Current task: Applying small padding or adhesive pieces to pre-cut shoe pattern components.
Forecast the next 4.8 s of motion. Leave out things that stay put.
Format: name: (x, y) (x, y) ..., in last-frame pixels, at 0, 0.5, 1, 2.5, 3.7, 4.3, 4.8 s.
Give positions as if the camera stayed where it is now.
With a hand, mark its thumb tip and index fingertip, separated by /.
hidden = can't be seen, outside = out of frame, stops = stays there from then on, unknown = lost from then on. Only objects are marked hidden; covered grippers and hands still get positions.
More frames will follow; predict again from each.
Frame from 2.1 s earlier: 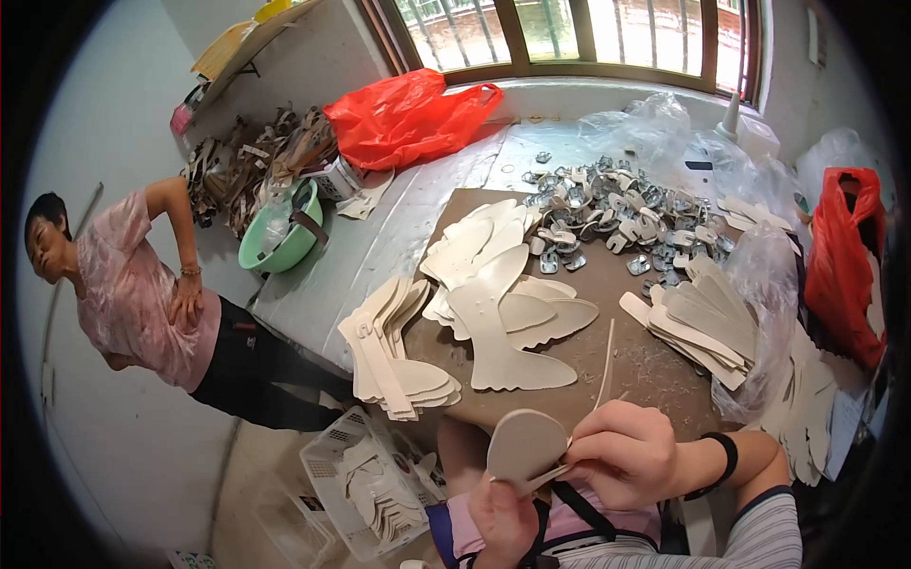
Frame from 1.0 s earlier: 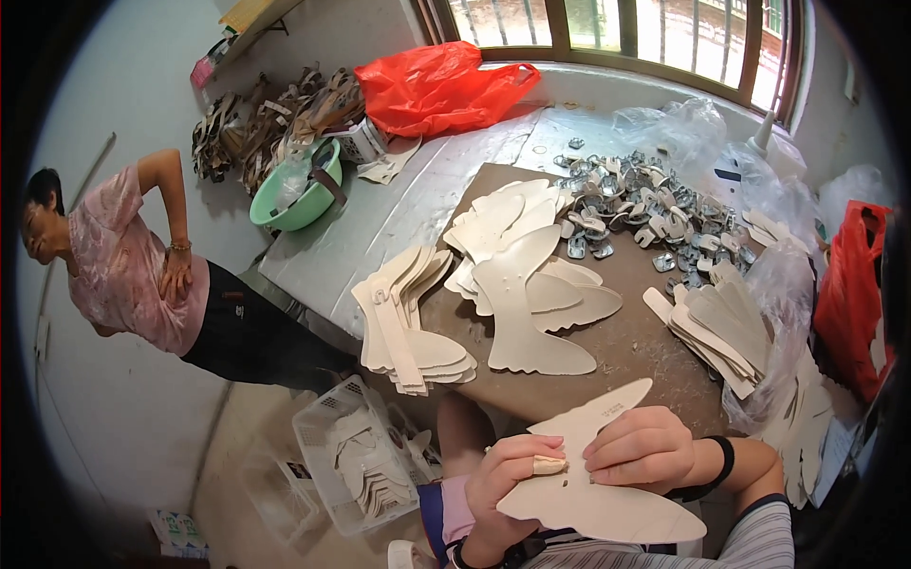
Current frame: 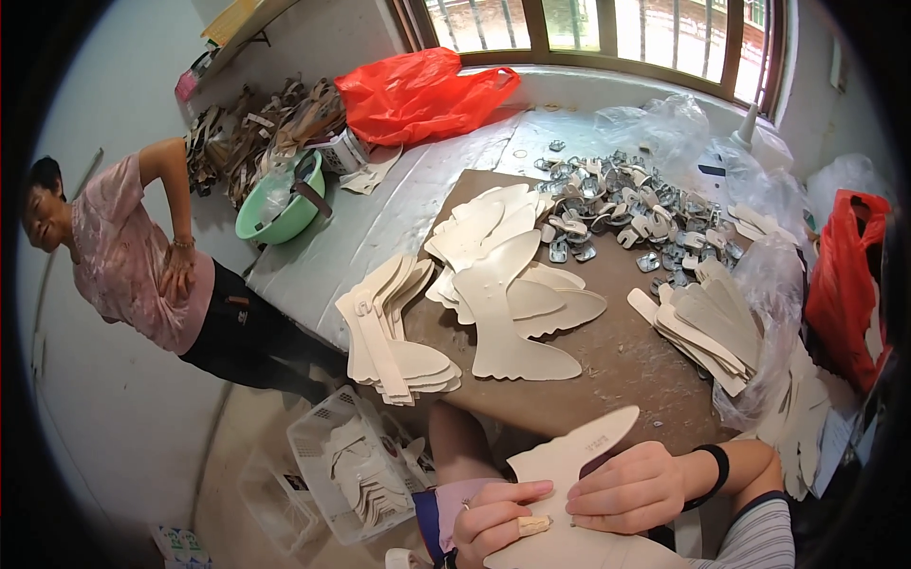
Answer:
beige shoe upper with strap and buckle: (567, 512) (559, 503) (412, 348) (375, 344) stops
beige shoe strap: (683, 339) (683, 339) (683, 339) (665, 348) (531, 420) stops
beige and metal buckle: hidden hidden hidden (643, 239) (544, 416) stops
left hand: (559, 518)/(538, 518) (545, 517)/(535, 506) (413, 372)/(386, 357) (637, 352)/(624, 328) (516, 426)/(514, 410) (523, 431)/(516, 411) (518, 425)/(499, 401)
right hand: (594, 518)/(580, 517) (592, 498)/(572, 499) (568, 428)/(557, 408) (648, 260)/(642, 242) (556, 420)/(541, 409) stops

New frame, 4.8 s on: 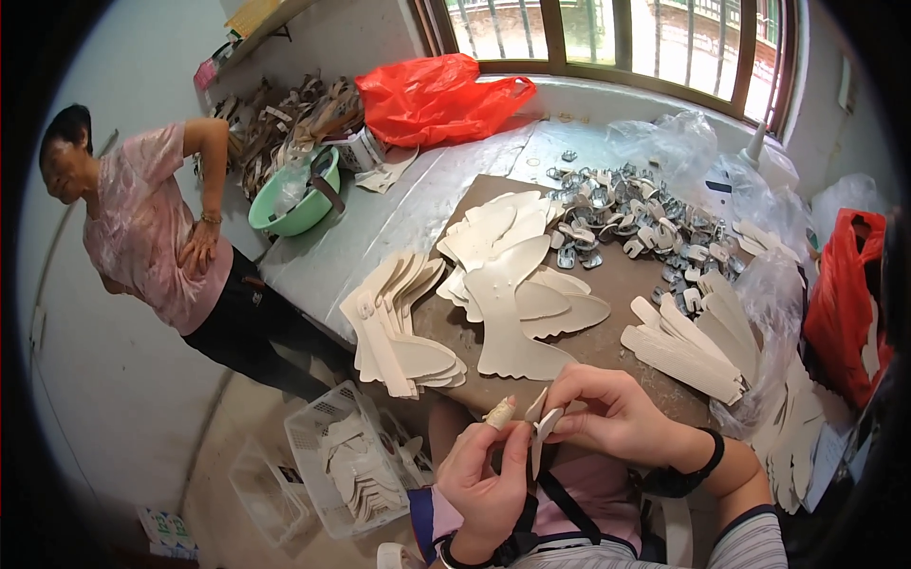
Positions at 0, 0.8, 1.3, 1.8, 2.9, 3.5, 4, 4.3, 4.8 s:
beige shoe strap: (537, 424) (531, 479) (536, 460) (549, 448) (607, 407) (575, 428) (571, 423) (571, 420) (580, 423)
beige and metal buckle: (548, 422) (552, 463) (550, 460) (551, 455) (523, 463) (527, 464) (532, 466) stops
left hand: (519, 431)/(502, 406) (532, 464)/(535, 447) (527, 457)/(522, 444) (546, 467)/(530, 446) (532, 470)/(530, 455) (533, 468)/(528, 451) (534, 467)/(527, 453) (538, 467)/(530, 454) (538, 472)/(532, 460)
right hand: (554, 426)/(546, 416) (574, 443)/(562, 448) (574, 443)/(554, 446) (561, 454)/(550, 440) (555, 468)/(550, 451) (548, 468)/(562, 447) (545, 472)/(558, 448) (555, 469)/(562, 448) (558, 469)/(563, 452)

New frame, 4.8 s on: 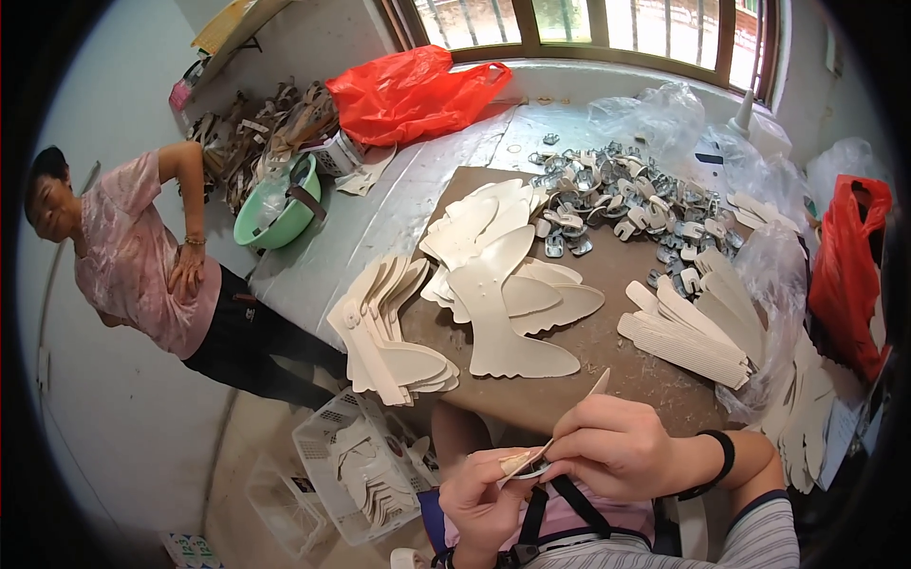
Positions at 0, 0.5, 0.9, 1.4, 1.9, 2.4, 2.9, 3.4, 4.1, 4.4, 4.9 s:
beige shoe strap: (561, 431) (553, 439) (531, 460) (529, 443) (549, 389) (558, 415) (547, 416) (536, 460) (553, 458) (564, 454) (574, 446)
beige and metal buckle: (532, 471) (523, 478) (523, 469) (525, 450) (540, 396) (555, 376) (558, 383) (549, 428) (568, 427) hidden hidden
beige scalloped shoe upper: (495, 312) (495, 312) (495, 312) (495, 312) (495, 312) (495, 312) (498, 360) (523, 402) (547, 417) (552, 432) (552, 479)
left hand: (535, 470)/(528, 458) (536, 478)/(520, 469) (545, 477)/(525, 464) (532, 457)/(514, 444) (538, 412)/(522, 401) (518, 363)/(502, 342) (515, 410)/(496, 374) (504, 446)/(509, 432) (525, 462)/(526, 449) (548, 477)/(535, 463) (523, 495)/(518, 488)
right hand: (555, 467)/(558, 450) (549, 474)/(544, 456) (550, 469)/(552, 455) (542, 464)/(532, 441) (551, 401)/(545, 381) (563, 394)/(562, 383) (566, 387)/(559, 371) (554, 436)/(547, 423) (571, 439)/(567, 424) (566, 445)/(562, 439) (555, 490)/(561, 477)

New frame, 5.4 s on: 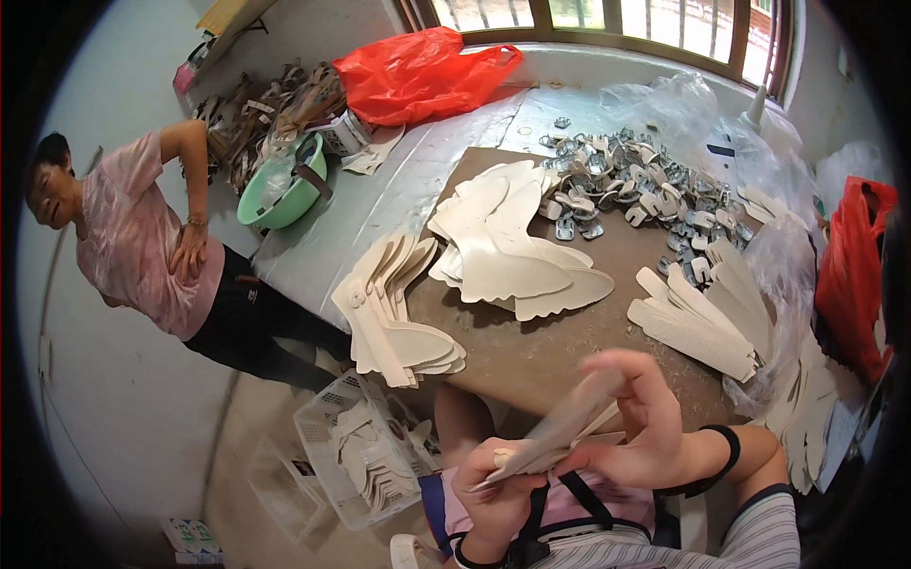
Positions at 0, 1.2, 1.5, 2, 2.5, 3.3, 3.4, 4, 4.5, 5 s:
beige shoe strap: (595, 424) hidden hidden hidden (476, 430) (411, 317) (406, 321) (386, 354) (321, 466) (361, 491)
beige and metal buckle: hidden hidden hidden hidden (438, 362) (384, 277) (379, 280) (353, 317) (280, 467) (326, 487)
beige scalloped shoe upper: (548, 438) (548, 497) (550, 508) (540, 519) (429, 350) (390, 313) (387, 313) (366, 349) (287, 461) (303, 459)
stack of assembled shoe uppers: (389, 312) (389, 312) (389, 312) (389, 312) (389, 312) (393, 308) (390, 311) (372, 347) (298, 451) (323, 468)
left hand: (535, 474)/(516, 456) (542, 515)/(527, 519) (528, 501)/(526, 523) (537, 518)/(530, 523) (436, 378)/(416, 360) (394, 312)/(395, 309) (391, 315)/(389, 307) (363, 353)/(362, 339) (307, 472)/(299, 457) (351, 497)/(334, 477)
right hand: (570, 450)/(590, 377) (595, 509)/(577, 510) (592, 523)/(576, 528) (585, 521)/(563, 528) (541, 446)/(529, 411) (542, 409)/(532, 407) (541, 404)/(532, 404) (543, 410)/(533, 410) (552, 402)/(545, 403) (439, 501)/(416, 441)

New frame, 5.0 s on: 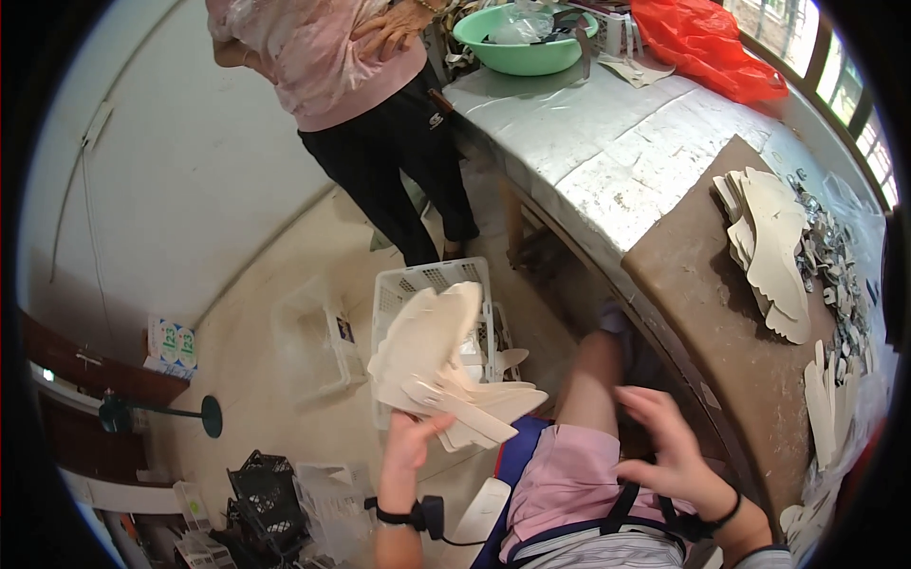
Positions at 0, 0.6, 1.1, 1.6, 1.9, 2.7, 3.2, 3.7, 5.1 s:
stack of assembled shoe uppers: (438, 370) (574, 385) (579, 389) (584, 407) (580, 402) (576, 397) (473, 362) (455, 342) (471, 355)
beige shoe upper with strap and buckle: hidden (436, 338) (434, 358) (460, 362) (496, 401) (422, 364) hidden hidden hidden
beige scalloped shoe upper: (773, 249) (773, 249) (773, 249) (773, 249) (773, 249) (773, 249) (773, 249) (773, 249) (767, 291)
left hand: (451, 417)/(431, 379) (456, 379)/(464, 379) (425, 383)/(398, 376) (438, 429)/(437, 428) (483, 475)/(485, 478) (408, 396)/(397, 393) (486, 403)/(487, 383) (441, 328)/(443, 325) (736, 289)/(720, 247)
right hand: (617, 474)/(627, 396) (606, 357)/(541, 357) (589, 365)/(539, 366) (595, 382)/(549, 384) (587, 381)/(539, 383) (591, 367)/(541, 373) (472, 388)/(487, 351) (641, 460)/(629, 438) (793, 276)/(795, 275)

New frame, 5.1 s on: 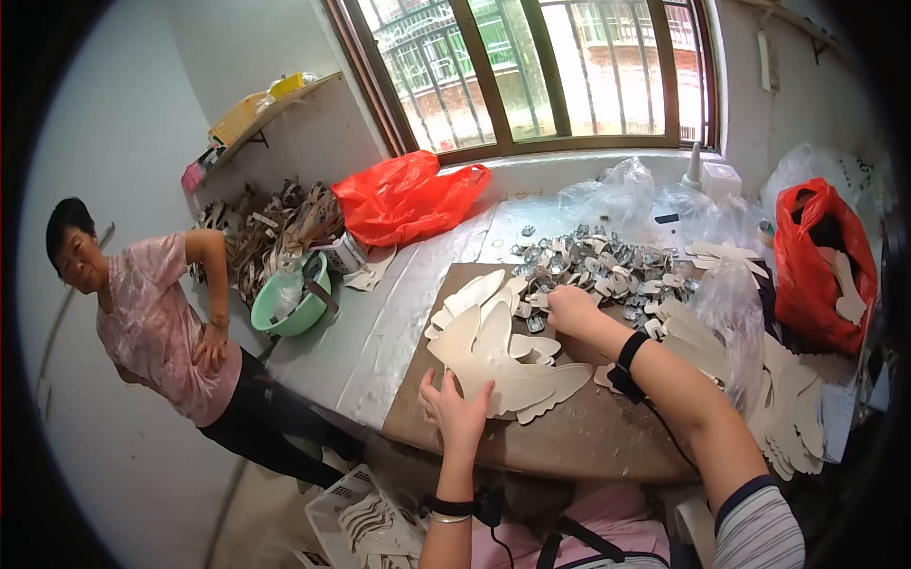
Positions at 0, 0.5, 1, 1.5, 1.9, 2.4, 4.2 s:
beige scalloped shoe upper: (498, 373) (479, 388) (521, 423) (522, 373) stops
beige and metal buckle: (541, 302) (579, 323) (522, 430) (639, 365) (658, 338) (645, 384) (547, 462)
beige shoe strap: hidden (633, 373) (633, 373) (633, 373) (658, 366) (590, 397) (551, 404)
left hand: (486, 386)/(451, 374) (468, 385)/(466, 373) (500, 441)/(506, 432) (547, 400)/(521, 372) (625, 389)/(612, 378) (541, 418)/(544, 405) (545, 473)/(537, 458)
right hand: (556, 317)/(559, 313) (592, 325)/(578, 317) (537, 418)/(528, 406) (642, 364)/(639, 365) (663, 330)/(652, 325) (648, 387)/(639, 373) (559, 453)/(560, 438)

